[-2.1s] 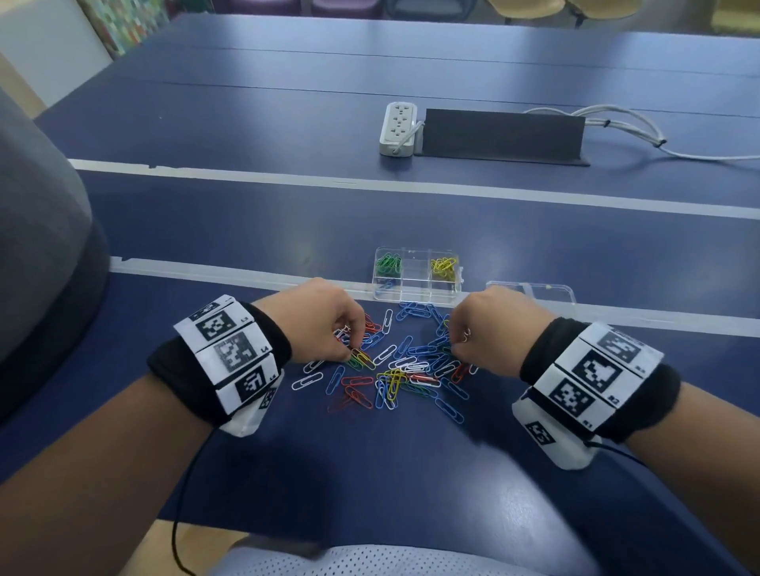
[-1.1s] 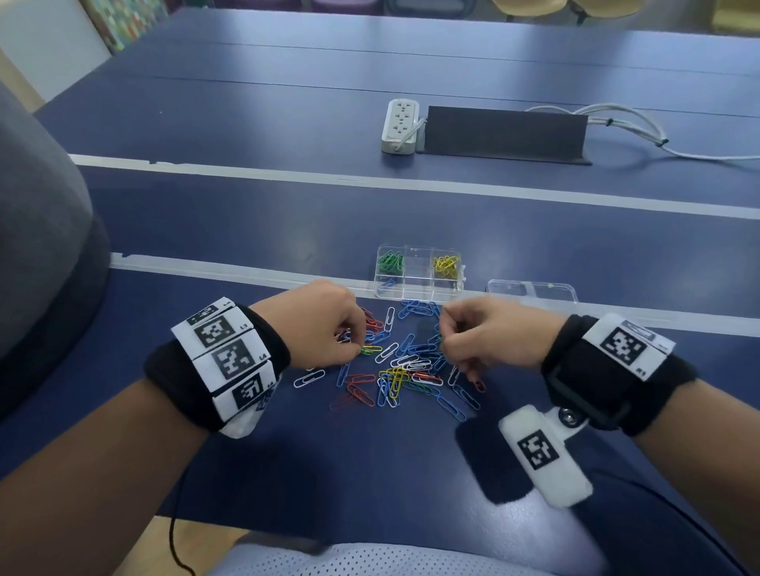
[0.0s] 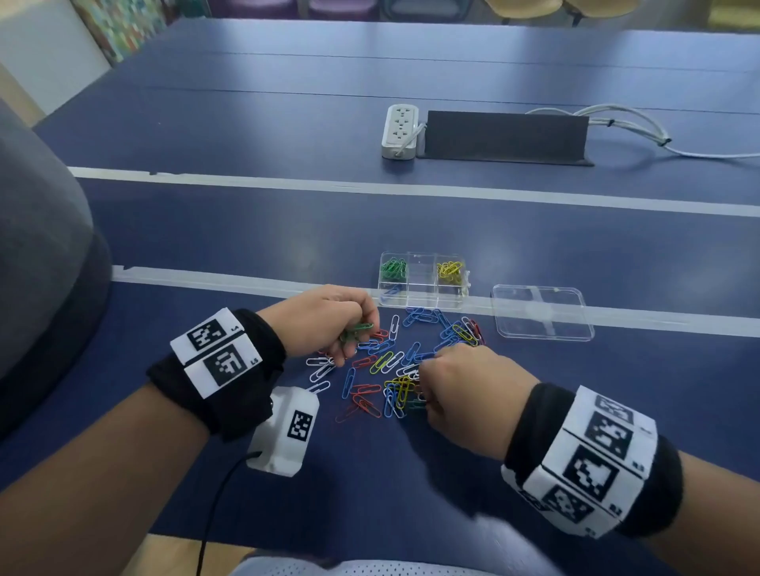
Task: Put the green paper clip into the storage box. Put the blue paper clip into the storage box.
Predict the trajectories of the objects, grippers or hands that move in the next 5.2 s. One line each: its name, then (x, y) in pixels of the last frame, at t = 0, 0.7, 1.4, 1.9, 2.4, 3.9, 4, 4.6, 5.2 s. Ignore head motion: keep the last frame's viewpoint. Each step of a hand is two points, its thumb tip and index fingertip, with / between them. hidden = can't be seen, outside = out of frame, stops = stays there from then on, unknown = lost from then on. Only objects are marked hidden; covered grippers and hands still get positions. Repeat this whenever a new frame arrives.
green paper clip: (417, 403) (405, 271) hidden hidden hidden hidden hidden hidden hidden
yellow paper clip: (381, 362) (381, 362) (381, 362) (381, 362) (381, 362) hidden hidden hidden (401, 352)
left hand: (348, 321)/(373, 332) (387, 272)/(405, 271) (393, 238)/(412, 230) (389, 223)/(394, 194) (375, 234)/(389, 212) (395, 361)/(387, 354) (388, 351)/(390, 353) (368, 332)/(386, 334) (403, 377)/(396, 360)
right hand: (431, 388)/(432, 390) (425, 295)/(408, 271) (401, 252)/(400, 252) (393, 240)/(388, 241) (402, 232)/(375, 224) (457, 335)/(463, 323) (456, 336)/(465, 326) (411, 340)/(413, 355) (410, 349)/(410, 355)

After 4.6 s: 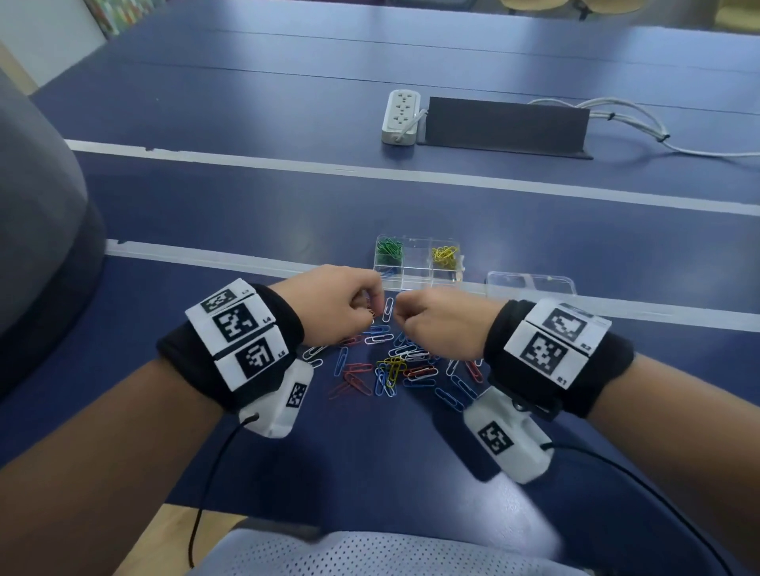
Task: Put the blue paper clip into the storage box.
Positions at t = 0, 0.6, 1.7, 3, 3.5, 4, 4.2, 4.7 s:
yellow paper clip: hidden (396, 331) (446, 313) hidden hidden hidden hidden hidden
bunch of yellow paper clips: (393, 369) (393, 369) hidden (365, 298) hidden hidden hidden hidden
left hand: (362, 311)/(380, 314) (395, 356)/(389, 340) (407, 347)/(397, 348) (375, 321)/(377, 315) (421, 220)/(442, 231) (446, 228)/(450, 204) (454, 216)/(461, 193) (446, 213)/(467, 193)
right hand: (405, 320)/(406, 334) (403, 328)/(404, 334) (428, 295)/(454, 311) (383, 363)/(390, 354) (447, 229)/(472, 251) (459, 223)/(441, 224) (473, 217)/(449, 208) (486, 233)/(450, 236)

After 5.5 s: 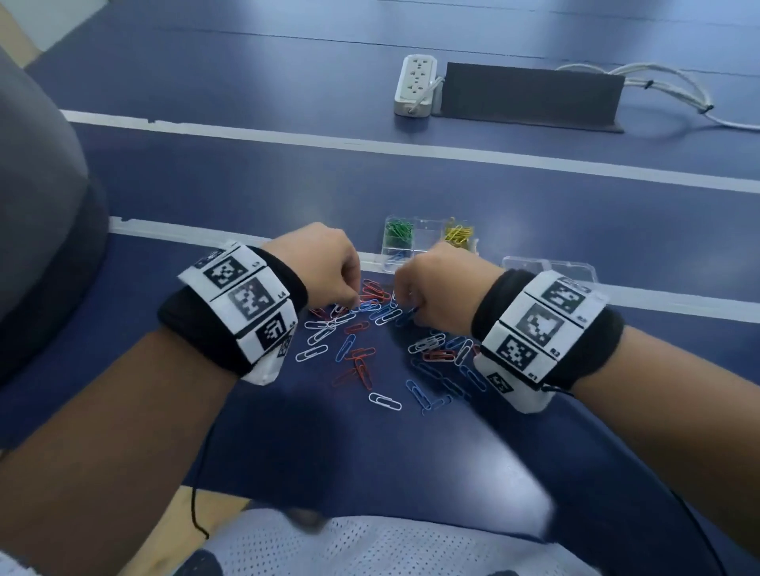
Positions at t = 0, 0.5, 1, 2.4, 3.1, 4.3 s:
left hand: (360, 299)/(352, 300) (377, 291)/(375, 294) (364, 274)/(374, 280) (416, 280)/(413, 293) (431, 331)/(419, 328) (419, 307)/(432, 309)
right hand: (414, 303)/(395, 303) (433, 274)/(421, 292) (404, 302)/(386, 309) (440, 309)/(442, 305) (442, 256)/(435, 266) (462, 238)/(448, 236)

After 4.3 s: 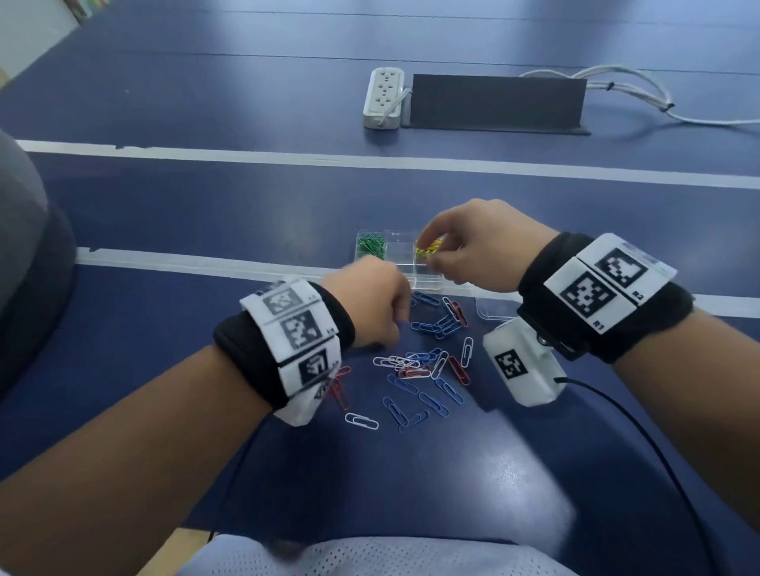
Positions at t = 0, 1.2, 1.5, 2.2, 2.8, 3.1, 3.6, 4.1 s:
left hand: (391, 323)/(405, 324) (393, 289)/(398, 290) (398, 295)/(399, 292) (333, 249)/(323, 252) (335, 267)/(323, 269) (333, 264)/(319, 270) (378, 240)/(381, 240) (374, 253)/(376, 255)
right hand: (429, 252)/(416, 251) (425, 301)/(411, 294) (428, 309)/(413, 306) (417, 330)/(405, 323) (411, 304)/(417, 310) (408, 313)/(393, 301) (408, 313)/(410, 313) (418, 294)/(391, 294)

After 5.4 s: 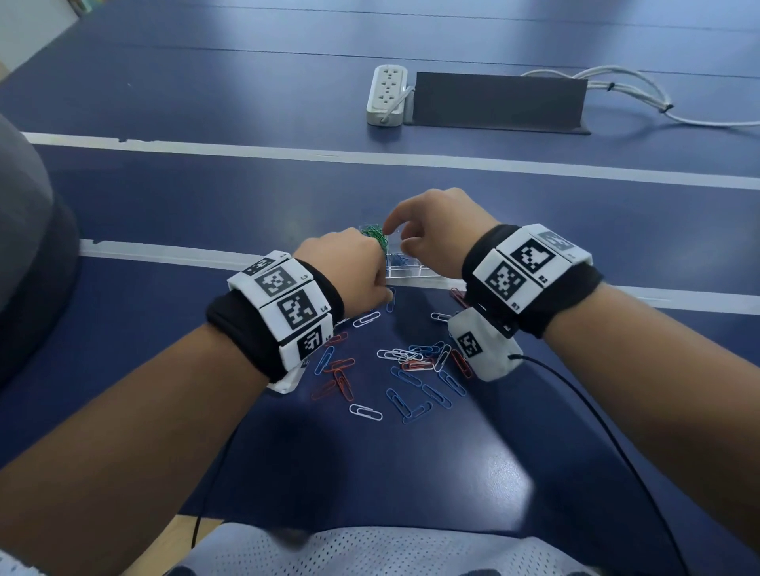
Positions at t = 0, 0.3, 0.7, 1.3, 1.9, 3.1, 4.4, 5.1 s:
bunch of blue paper clips: hidden hidden hidden (398, 402) (398, 402) (398, 402) (399, 403) (399, 323)
left hand: (395, 288)/(381, 292) (413, 293)/(385, 289) (405, 292)/(393, 289) (404, 315)/(415, 303) (407, 332)/(412, 335) (394, 327)/(406, 330) (403, 407)/(418, 393) (383, 282)/(396, 276)
right hand: (409, 235)/(380, 234) (435, 246)/(412, 254) (455, 321)/(432, 302) (447, 312)/(435, 307) (442, 322)/(422, 329) (436, 320)/(415, 325) (439, 380)/(445, 383) (425, 241)/(411, 253)

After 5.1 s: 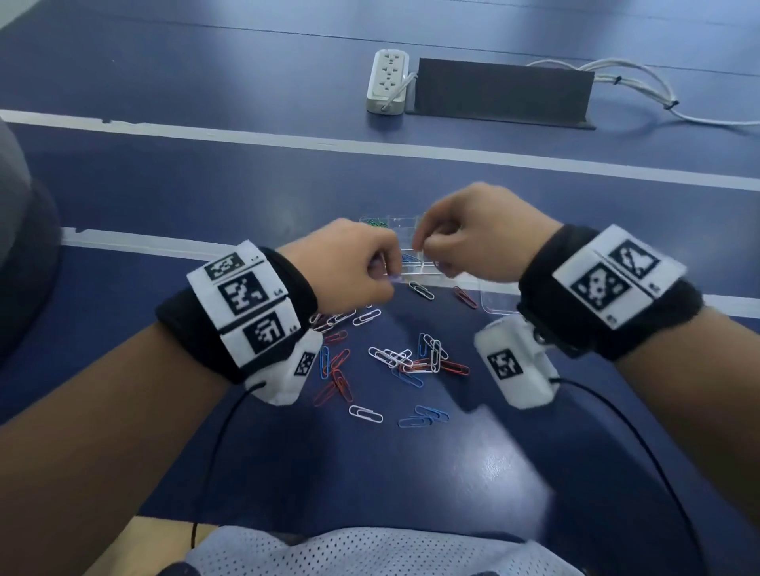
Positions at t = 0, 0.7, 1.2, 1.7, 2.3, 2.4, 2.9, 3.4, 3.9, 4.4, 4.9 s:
blue paper clip: (324, 362) (324, 362) (324, 362) (324, 362) (324, 362) (324, 362) (324, 362) (324, 362) (318, 346) hidden hidden
bunch of blue paper clips: (400, 322) (400, 252) (416, 252) (405, 255) stops
left hand: (385, 280)/(399, 275) (387, 221)/(409, 230) (415, 248)/(433, 228) (411, 243)/(412, 239) (400, 243)/(395, 243) (397, 244)/(391, 243) (387, 266)/(380, 268) (341, 344)/(349, 333) (330, 362)/(324, 357) (275, 275)/(290, 280) (301, 309)/(302, 311)
right hand: (430, 239)/(414, 251) (427, 210)/(400, 205) (437, 218)/(422, 205) (450, 228)/(421, 226) (443, 248)/(399, 240) (441, 247)/(396, 245) (441, 260)/(402, 255) (417, 322)/(399, 336) (429, 335)/(446, 331) (419, 338)/(394, 336) (402, 378)/(426, 372)

